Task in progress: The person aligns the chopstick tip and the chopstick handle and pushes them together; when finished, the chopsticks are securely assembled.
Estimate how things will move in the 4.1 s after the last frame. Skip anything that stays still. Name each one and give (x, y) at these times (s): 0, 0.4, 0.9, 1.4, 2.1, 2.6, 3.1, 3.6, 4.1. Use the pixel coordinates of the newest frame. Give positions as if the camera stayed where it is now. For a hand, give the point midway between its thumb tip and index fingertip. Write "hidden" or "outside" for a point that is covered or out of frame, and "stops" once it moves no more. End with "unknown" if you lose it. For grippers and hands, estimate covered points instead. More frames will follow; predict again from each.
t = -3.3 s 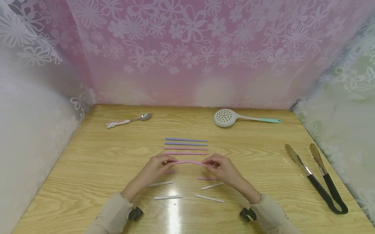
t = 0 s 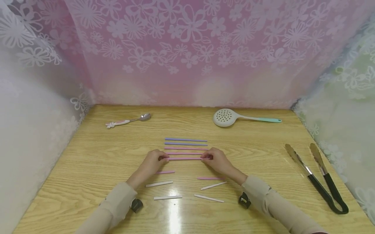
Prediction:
pink chopstick handle: (165, 173) (165, 173) (165, 173) (165, 173) (165, 173) (164, 172) (164, 172) (172, 168) (176, 167)
pink chopstick tip: (209, 179) (209, 179) (209, 179) (209, 179) (209, 179) (208, 179) (208, 177) (202, 170) (200, 168)
left hand: (173, 159) (174, 159) (173, 159) (169, 161) (168, 170) (169, 173) (170, 172) (177, 168) (181, 166)
right hand: (205, 159) (206, 159) (206, 159) (210, 158) (211, 176) (212, 178) (213, 177) (204, 170) (203, 169)

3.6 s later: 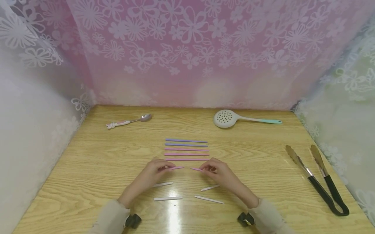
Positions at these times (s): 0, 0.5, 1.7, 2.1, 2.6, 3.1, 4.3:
pink chopstick handle: (172, 168) (177, 168) (179, 170) (180, 171) (180, 171) (177, 167) (176, 165)
left hand: (177, 169) (181, 167) (183, 171) (184, 172) (185, 171) (181, 166) (174, 166)

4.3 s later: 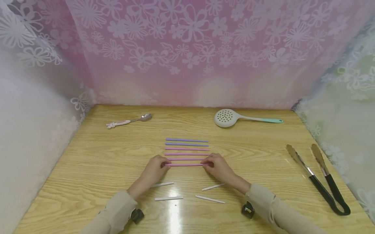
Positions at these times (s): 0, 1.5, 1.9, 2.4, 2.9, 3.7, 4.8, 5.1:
white chopstick handle: (161, 184) (161, 184) (161, 184) (161, 185) (162, 185) (180, 178) (182, 178) (183, 179)
white chopstick tip: (213, 187) (213, 187) (213, 187) (215, 186) (214, 187) (202, 179) (205, 178) (205, 180)
left hand: (175, 165) (168, 170) (167, 178) (171, 183) (171, 184) (183, 178) (186, 180) (186, 181)
right hand: (206, 165) (215, 167) (216, 182) (216, 186) (217, 186) (206, 180) stops

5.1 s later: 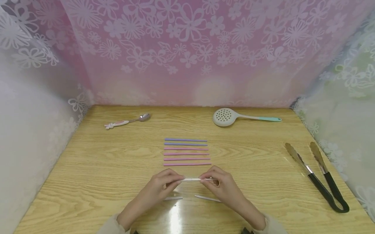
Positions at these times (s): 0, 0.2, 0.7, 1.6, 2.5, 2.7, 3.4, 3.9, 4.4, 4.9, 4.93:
white chopstick handle: (182, 179) (183, 179) (183, 180) (177, 175) (176, 171) stops
white chopstick tip: (204, 179) (205, 180) (205, 180) (203, 175) (200, 169) stops
left hand: (185, 181) (186, 182) (187, 182) (178, 176) (176, 172) (176, 172) (174, 171) (170, 177) (176, 194) (177, 198) (177, 198)
right hand: (204, 181) (205, 181) (204, 182) (208, 176) (205, 170) (205, 170) (206, 170) (211, 180) (211, 198) stops

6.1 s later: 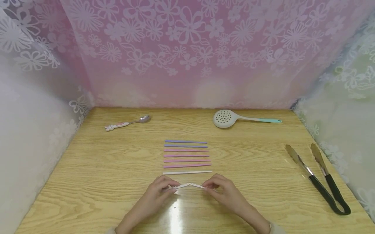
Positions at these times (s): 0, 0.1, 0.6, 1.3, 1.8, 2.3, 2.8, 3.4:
white chopstick handle: (178, 187) (177, 187) (179, 190) (181, 187) (181, 190) (178, 186) (176, 180) (176, 179)
white chopstick tip: (202, 187) (201, 187) (204, 187) (205, 186) (205, 189) (204, 184) (202, 180) (201, 177)
left hand: (183, 187) (182, 187) (185, 191) (188, 189) (187, 191) (183, 188) (177, 181) (175, 180)
right hand: (208, 189) (208, 189) (207, 188) (206, 188) (206, 190) (207, 185) (207, 181) (206, 178)

